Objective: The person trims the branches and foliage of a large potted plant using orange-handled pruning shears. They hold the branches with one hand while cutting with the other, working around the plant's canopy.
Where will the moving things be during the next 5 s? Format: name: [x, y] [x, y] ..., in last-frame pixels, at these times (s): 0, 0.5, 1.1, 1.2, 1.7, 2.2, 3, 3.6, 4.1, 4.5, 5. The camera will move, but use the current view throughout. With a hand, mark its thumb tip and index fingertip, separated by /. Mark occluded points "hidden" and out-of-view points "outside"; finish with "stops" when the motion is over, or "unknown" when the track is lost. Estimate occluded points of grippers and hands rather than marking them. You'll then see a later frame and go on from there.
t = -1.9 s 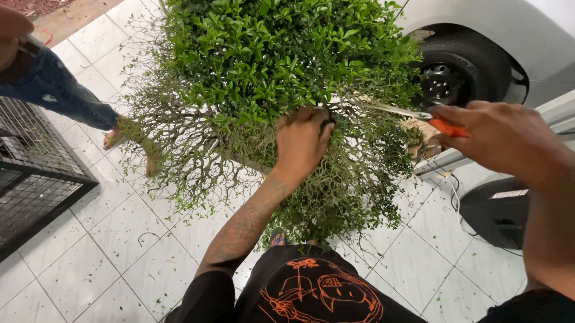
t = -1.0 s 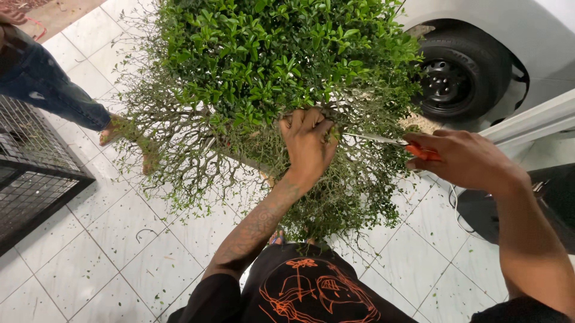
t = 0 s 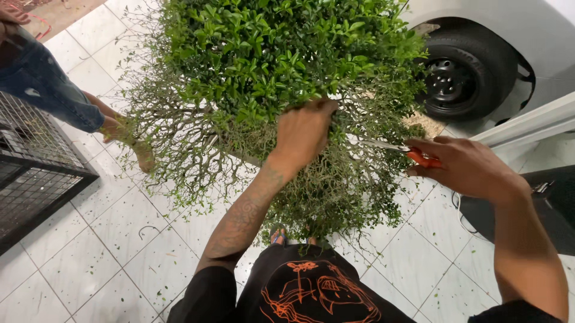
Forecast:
orange-handled pruning shears: [404, 149] [385, 142] [372, 144] [372, 145] [370, 144] [377, 146] [396, 149] [394, 152] [402, 159] [381, 159] [381, 160]
left hand: [306, 126]/[335, 111] [316, 129]/[345, 112] [326, 126]/[346, 108] [328, 123]/[344, 111] [325, 120]/[339, 116] [321, 120]/[335, 98] [312, 125]/[332, 121] [306, 130]/[342, 123] [322, 125]/[340, 118] [337, 120]/[340, 115] [337, 123]/[339, 116]
right hand: [410, 173]/[408, 145] [396, 164]/[387, 132] [379, 159]/[370, 129] [382, 157]/[369, 129] [379, 159]/[368, 128] [389, 160]/[379, 133] [405, 171]/[398, 138] [405, 172]/[397, 138] [401, 184]/[406, 151] [376, 176]/[385, 149] [374, 175]/[384, 147]

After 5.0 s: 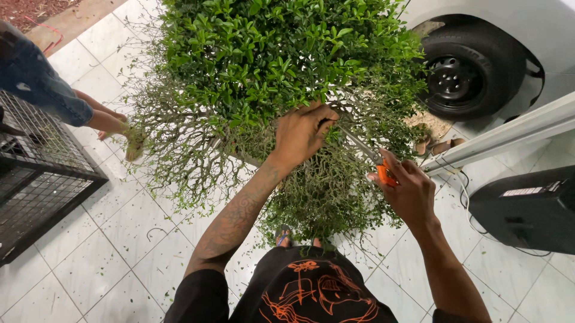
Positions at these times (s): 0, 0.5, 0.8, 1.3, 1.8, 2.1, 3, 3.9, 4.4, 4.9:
left hand: [333, 125]/[334, 118] [330, 126]/[332, 118] [331, 125]/[333, 120] [323, 127]/[333, 115] [329, 125]/[333, 116] [327, 125]/[334, 114] [326, 127]/[332, 125] [326, 128]/[330, 125] [322, 129]/[330, 127] [319, 128]/[329, 128]
right hand: [372, 176]/[381, 148] [372, 176]/[382, 147] [373, 174]/[382, 148] [374, 174]/[384, 150] [372, 174]/[379, 149] [375, 178]/[382, 151] [396, 183]/[393, 153] [398, 180]/[394, 151] stops

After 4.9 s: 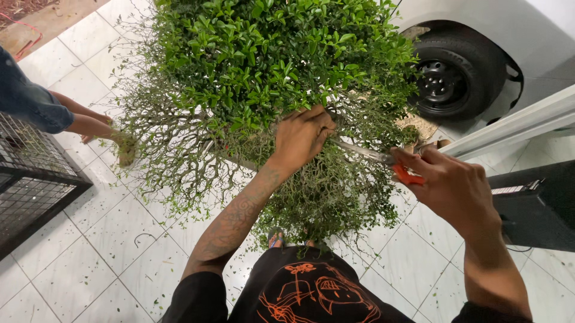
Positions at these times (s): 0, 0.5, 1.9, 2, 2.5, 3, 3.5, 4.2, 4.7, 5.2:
orange-handled pruning shears: [388, 159] [378, 168] [392, 153] [392, 151] [388, 150] [394, 151] [391, 157] [400, 168] [395, 170] [389, 162]
left hand: [319, 130]/[329, 131] [332, 129]/[327, 129] [327, 130]/[329, 132] [328, 130]/[330, 132] [326, 128]/[329, 132] [324, 129]/[329, 131] [321, 130]/[329, 128] [314, 128]/[348, 113] [333, 118]/[338, 121] [320, 131]/[343, 119]
right hand: [398, 180]/[394, 153] [381, 185]/[380, 160] [412, 172]/[396, 139] [417, 172]/[396, 138] [413, 169]/[392, 135] [412, 170]/[397, 136] [408, 178]/[392, 147] [405, 193]/[394, 161] [400, 194]/[390, 161] [391, 185]/[387, 156]

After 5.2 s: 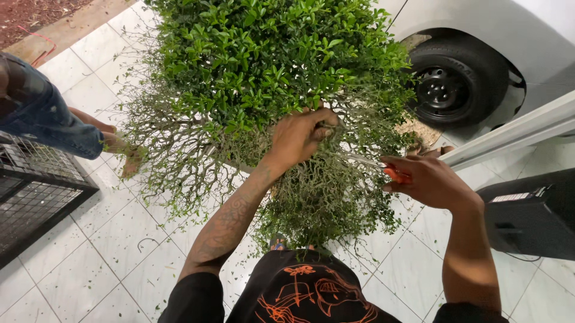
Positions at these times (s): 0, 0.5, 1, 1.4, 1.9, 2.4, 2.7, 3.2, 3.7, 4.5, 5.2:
orange-handled pruning shears: [382, 167] [379, 166] [376, 167] [373, 170] [367, 170] [367, 171] [369, 170] [364, 168] [360, 169] [357, 167] [347, 177]
left hand: [313, 136]/[335, 124] [315, 123]/[319, 134] [320, 134]/[322, 117] [324, 126]/[328, 116] [321, 125]/[327, 115] [321, 122]/[327, 114] [321, 122]/[327, 116] [324, 123]/[328, 116] [325, 122]/[329, 117] [327, 128]/[331, 116] [327, 128]/[327, 119]
right hand: [384, 189]/[381, 161] [383, 187]/[379, 158] [384, 181]/[376, 166] [384, 180]/[374, 196] [376, 178]/[361, 190] [377, 181]/[360, 192] [378, 179]/[360, 191] [375, 173]/[353, 188] [374, 173]/[349, 188] [374, 170]/[348, 186] [359, 182]/[331, 194]

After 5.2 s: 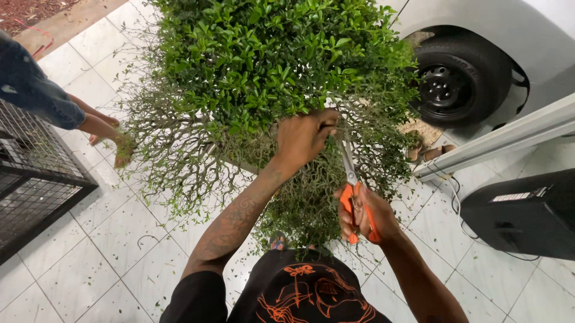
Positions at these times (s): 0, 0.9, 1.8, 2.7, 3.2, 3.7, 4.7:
orange-handled pruning shears: [352, 179] [380, 190] [419, 156] [409, 118] [395, 121] [391, 121] [384, 168]
left hand: [333, 129]/[333, 120] [324, 123]/[325, 115] [331, 106]/[332, 87] [330, 115]/[333, 114] [337, 127]/[338, 119] [334, 127]/[341, 117] [307, 149]/[310, 138]
right hand: [365, 183]/[335, 195] [380, 208]/[376, 205] [415, 181]/[418, 145] [421, 138]/[419, 105] [400, 139]/[397, 109] [397, 139]/[396, 110] [394, 178]/[387, 160]

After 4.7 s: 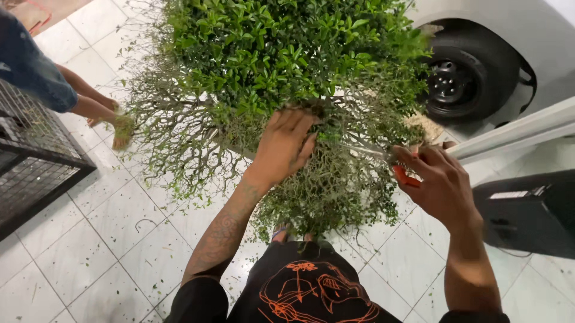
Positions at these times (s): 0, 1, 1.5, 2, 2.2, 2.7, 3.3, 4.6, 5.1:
orange-handled pruning shears: [390, 158] [372, 161] [374, 164] [375, 159] [370, 157] [367, 159] [376, 165] [359, 172] [357, 169]
left hand: [313, 134]/[317, 122] [317, 144]/[312, 135] [317, 145]/[311, 137] [314, 151]/[309, 141] [316, 150]/[307, 143] [315, 148]/[304, 144] [317, 149]/[311, 138] [314, 144]/[304, 142] [315, 146]/[304, 142]
right hand: [399, 169]/[394, 149] [379, 181]/[381, 156] [382, 184]/[382, 160] [377, 182]/[376, 154] [372, 181]/[371, 153] [368, 181]/[370, 155] [387, 184]/[380, 159] [365, 184]/[365, 168] [360, 186]/[363, 166]

